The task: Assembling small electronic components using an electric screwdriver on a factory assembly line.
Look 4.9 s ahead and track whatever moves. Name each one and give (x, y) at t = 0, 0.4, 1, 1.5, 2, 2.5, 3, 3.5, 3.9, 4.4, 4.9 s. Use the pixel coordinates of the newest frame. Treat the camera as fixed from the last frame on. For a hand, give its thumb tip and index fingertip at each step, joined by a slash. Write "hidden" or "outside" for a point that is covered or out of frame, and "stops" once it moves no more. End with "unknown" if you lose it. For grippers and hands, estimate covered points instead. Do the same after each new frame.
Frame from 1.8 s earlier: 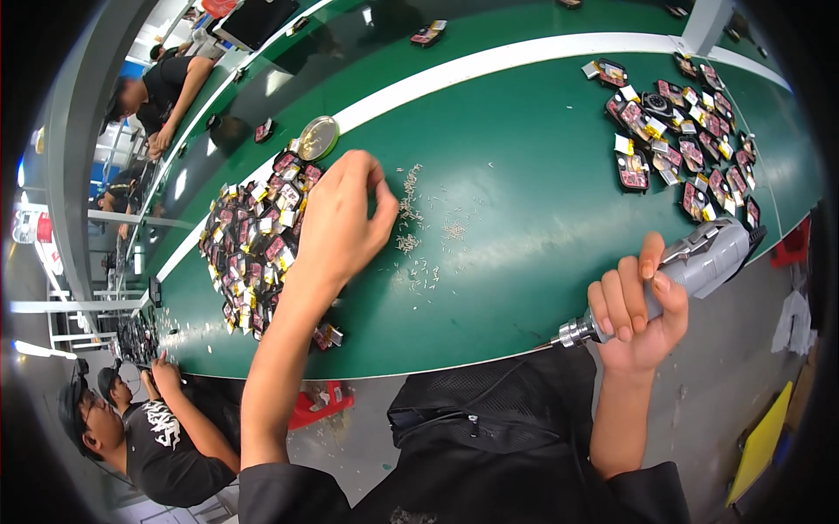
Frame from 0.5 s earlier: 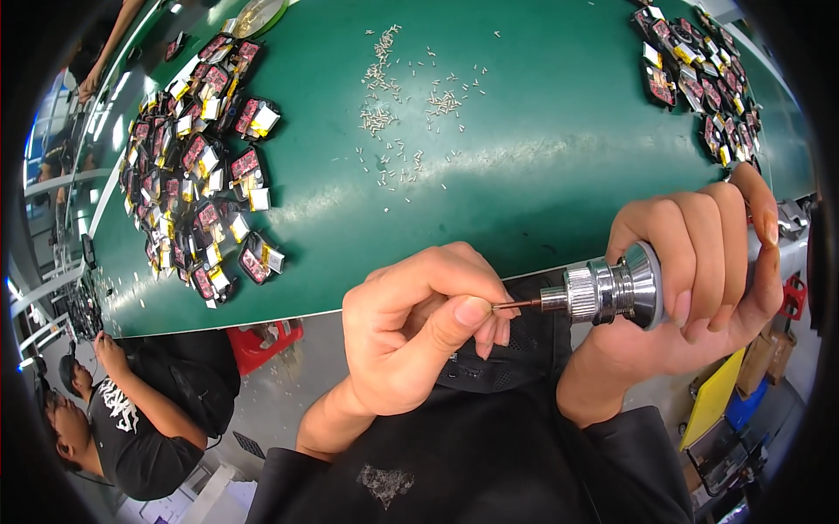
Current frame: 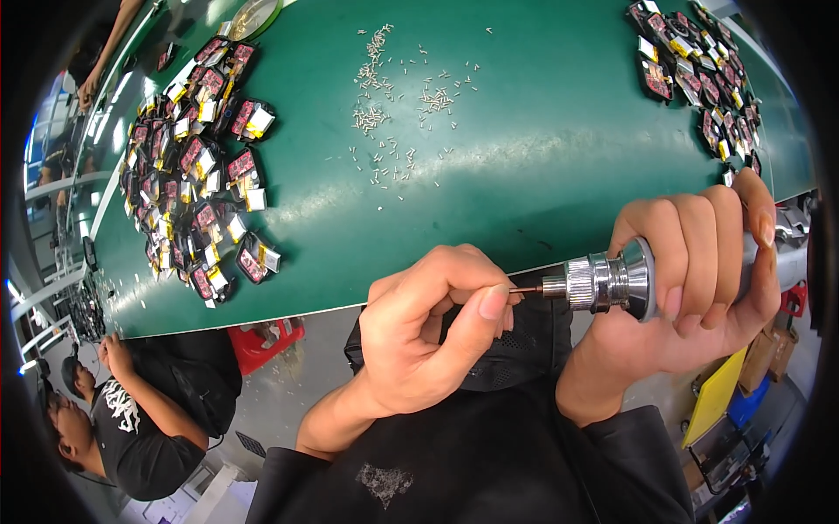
grey electric screwdriver: (688, 272) (696, 228) (698, 209) (694, 214) (692, 253) (674, 270) (749, 255) (732, 205) (721, 200) (742, 231) (697, 190)
black module with red circuit board and battery: (165, 56) (165, 56) (159, 67) (522, 168) (563, 187) (581, 216) (573, 232) (581, 231) (586, 233) hidden hidden
tiny silver screw: (511, 291) (513, 251) (516, 252) (522, 263) (533, 315) (575, 276) (613, 236) (607, 199) hidden hidden hidden
left hand: (500, 289)/(493, 301) (261, 164)/(253, 122) (163, 72)/(159, 69) (502, 205)/(561, 176) (545, 173)/(566, 152) (535, 239)/(577, 200) (512, 255)/(559, 211) (519, 254)/(559, 213) (533, 250)/(563, 214) (525, 277)/(551, 226) (133, 255)/(119, 235)
right hand: (772, 263)/(763, 235) (731, 202)/(722, 190) (684, 177)/(676, 175) (687, 190)/(678, 187) (677, 244)/(672, 241) (647, 256)/(642, 245) (798, 245)/(781, 223) (779, 185)/(756, 168) (771, 170)/(745, 174) (772, 213)/(768, 198) (707, 167)/(700, 164)

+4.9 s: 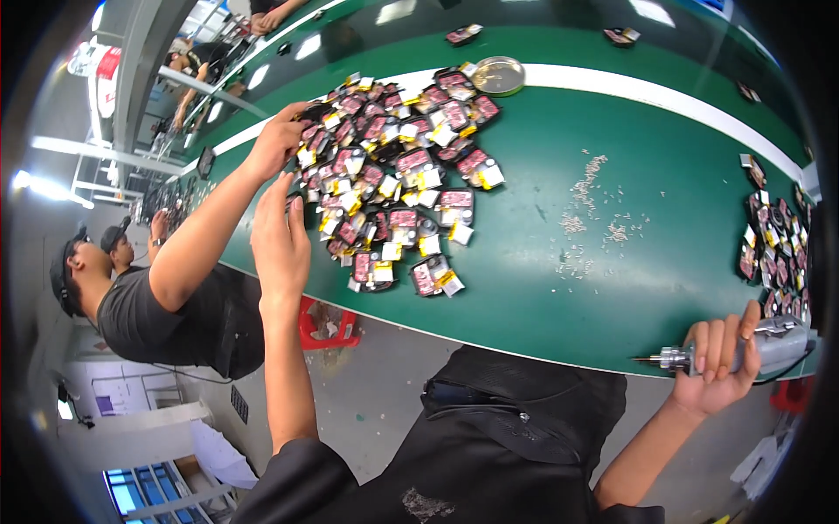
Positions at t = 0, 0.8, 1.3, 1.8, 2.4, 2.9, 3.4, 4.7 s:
grey electric screwdriver: (741, 351) (738, 355) (742, 360) (738, 390) (732, 394) (732, 382) (730, 363) (705, 395)
black module with red circuit board and battery: (463, 34) (463, 34) (463, 34) (463, 34) (463, 34) (463, 34) (463, 34) (647, 340)
tiny silver screw: hidden hidden (585, 168) (621, 352) (622, 351) (644, 356) (630, 345) (605, 403)
left hand: (300, 200)/(294, 175) (571, 157)/(574, 149) (569, 175)/(580, 166) (606, 337)/(618, 341) (619, 345)/(626, 353) (623, 351)/(627, 354) (422, 66)/(420, 51) (625, 343)/(658, 326)
right hand: (751, 337)/(748, 334) (744, 349)/(739, 342) (745, 346)/(737, 343) (778, 388)/(777, 370) (770, 400)/(768, 383) (769, 378)/(766, 363) (748, 352)/(745, 347) (693, 391)/(691, 384)

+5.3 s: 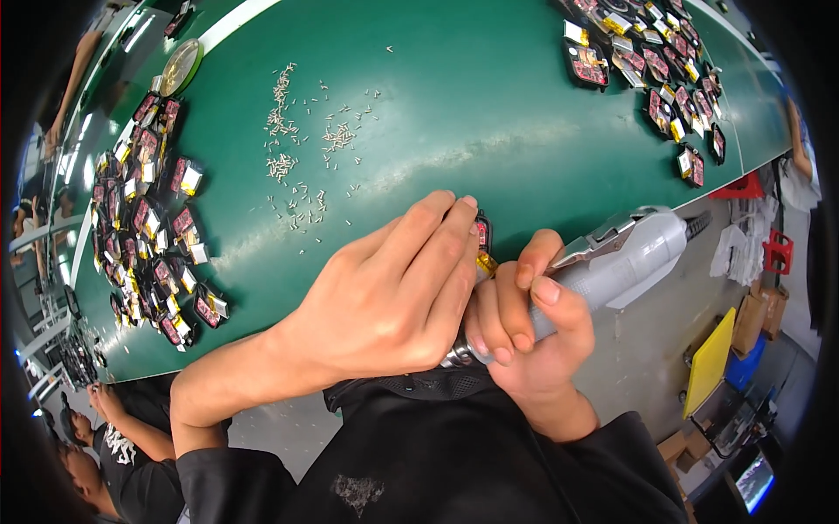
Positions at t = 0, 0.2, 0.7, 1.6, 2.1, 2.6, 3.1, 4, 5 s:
grey electric screwdriver: (577, 286) (669, 293) (641, 200) (654, 222) (609, 205) (621, 196) (627, 206) (643, 192) (641, 199)
black module with red circuit board and battery: (481, 240) (489, 242) (489, 248) (468, 271) hidden hidden hidden hidden hidden
tiny silver screw: (465, 360) (483, 355) (476, 226) hidden hidden hidden hidden hidden hidden
left hand: (435, 268)/(460, 226) (441, 271)/(463, 230) (438, 275)/(456, 233) (417, 294)/(432, 251) (113, 300)/(96, 277) (270, 92)/(277, 69) (289, 139)/(279, 129) (421, 243)/(423, 234) (427, 249)/(418, 250)
right hand: (543, 278)/(531, 272) (699, 297)/(682, 286) (720, 153)/(688, 138) (691, 205)/(681, 175) (617, 180)/(595, 165) (614, 187)/(594, 174) (602, 201)/(587, 195) (649, 149)/(640, 140) (650, 151)/(640, 141)

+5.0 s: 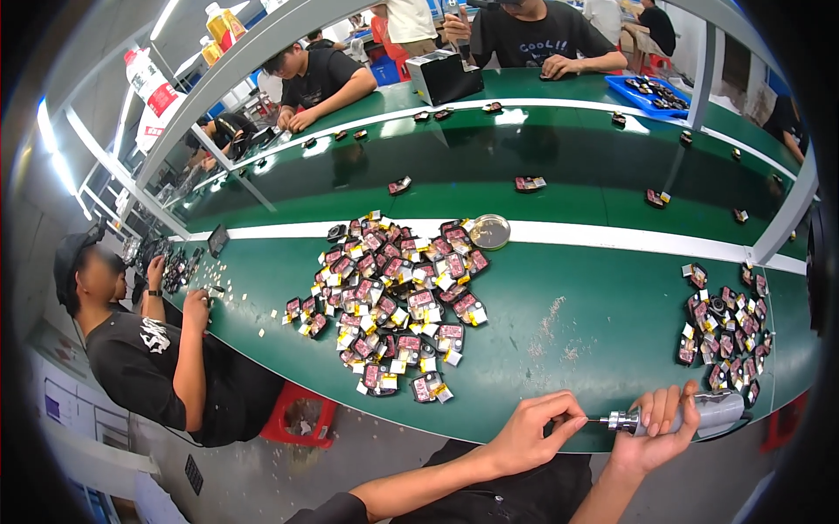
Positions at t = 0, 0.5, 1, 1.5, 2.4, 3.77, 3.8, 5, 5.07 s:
grey electric screwdriver: (682, 417) (682, 415) (676, 419) (676, 416) (666, 455) (692, 408) (690, 408) (682, 414) (675, 413)
black module with red circuit board and battery: (399, 186) (399, 186) (387, 185) (385, 177) (629, 411) (619, 419) (619, 419) hidden hidden
tiny silver screw: (587, 419) (584, 422) (583, 424) (584, 423) (573, 467) (623, 415) (623, 415) hidden hidden
left hand: (583, 420)/(577, 420) (580, 432)/(590, 366) (396, 193)/(380, 184) (385, 187)/(380, 176) (584, 428)/(615, 406) (575, 434)/(602, 419) (574, 434)/(602, 419) (342, 290)/(338, 267) (365, 291)/(364, 265)
right hand: (692, 395)/(690, 390) (696, 394)/(693, 389) (683, 404)/(680, 399) (683, 398)/(678, 398) (673, 444)/(669, 440) (717, 390)/(706, 387) (715, 390)/(704, 386) (694, 396)/(692, 384) (686, 396)/(684, 383)

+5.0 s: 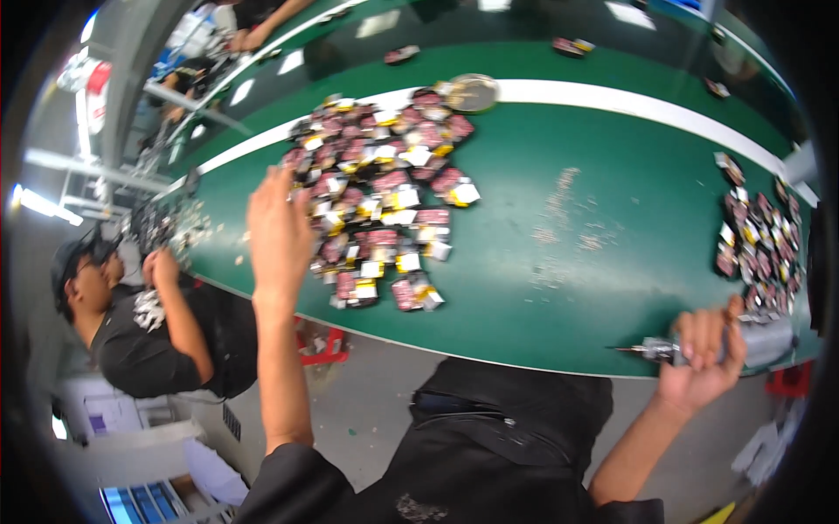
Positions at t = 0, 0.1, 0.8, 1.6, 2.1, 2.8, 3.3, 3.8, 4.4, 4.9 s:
grey electric screwdriver: (721, 345) (713, 341) (713, 355) (713, 375) (709, 369) (712, 366) (710, 359) (707, 350) (707, 353) (708, 364)
black module with red circuit board and battery: (401, 54) (401, 54) (401, 54) (401, 54) (401, 54) (401, 54) (401, 54) (331, 81) (368, 74) (373, 75)
tiny silver screw: hidden hidden hidden (599, 368) (598, 363) (613, 362) (608, 352) (597, 340) (597, 351) (597, 357)
left hand: (299, 192)/(289, 167) (322, 187)/(314, 157) (514, 223)/(532, 207) (596, 359)/(597, 361) (596, 361)/(594, 365) (595, 358)/(596, 357) (370, 116)/(376, 115) (332, 82)/(322, 80) (361, 72)/(367, 61) (366, 80)/(375, 68)

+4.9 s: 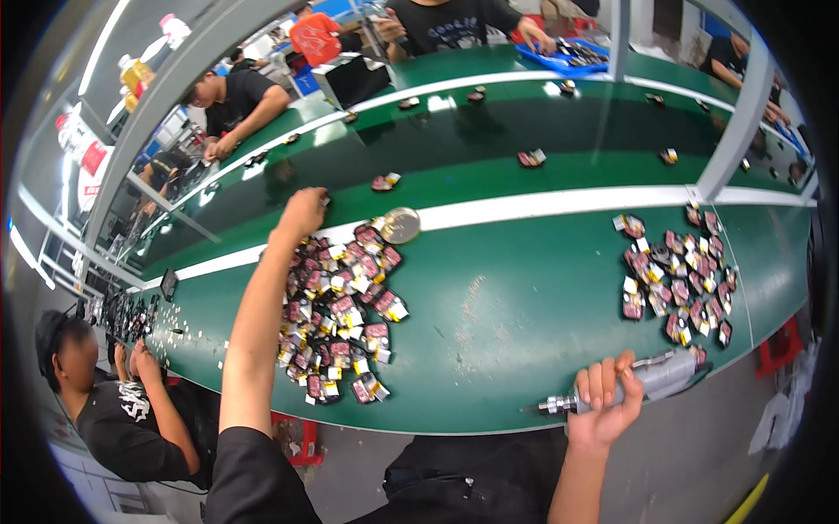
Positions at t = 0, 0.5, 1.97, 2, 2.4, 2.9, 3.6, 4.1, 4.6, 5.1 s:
grey electric screwdriver: (629, 388) (630, 382) (637, 374) (636, 373) (631, 367) (614, 363) (623, 368) (625, 370) (625, 373) (611, 394)
black module with red circuit board and battery: (324, 200) hidden (560, 403) (560, 403) (565, 402) hidden hidden hidden hidden hidden
tiny silver screw: (522, 410) (529, 404) (564, 384) (564, 383) hidden hidden hidden hidden hidden hidden
tiny silver screw: hidden hidden hidden hidden hidden hidden hidden hidden (454, 316) (504, 405)
left hand: (318, 207)/(325, 195) (499, 337)/(546, 316) (520, 403)/(544, 388) (522, 403)/(545, 388) (528, 407)/(546, 389) (522, 426)/(538, 397) (421, 327)/(430, 307) (446, 312)/(451, 307) (445, 318)/(446, 311) (491, 401)/(497, 399)
right hand: (630, 368)/(625, 365) (641, 363)/(634, 362) (673, 352)/(654, 350) (671, 350)/(652, 348) (659, 345)/(646, 346) (620, 368)/(627, 356) (630, 350)/(625, 345) (632, 356)/(626, 351) (634, 357)/(626, 353) (653, 371)/(647, 363)

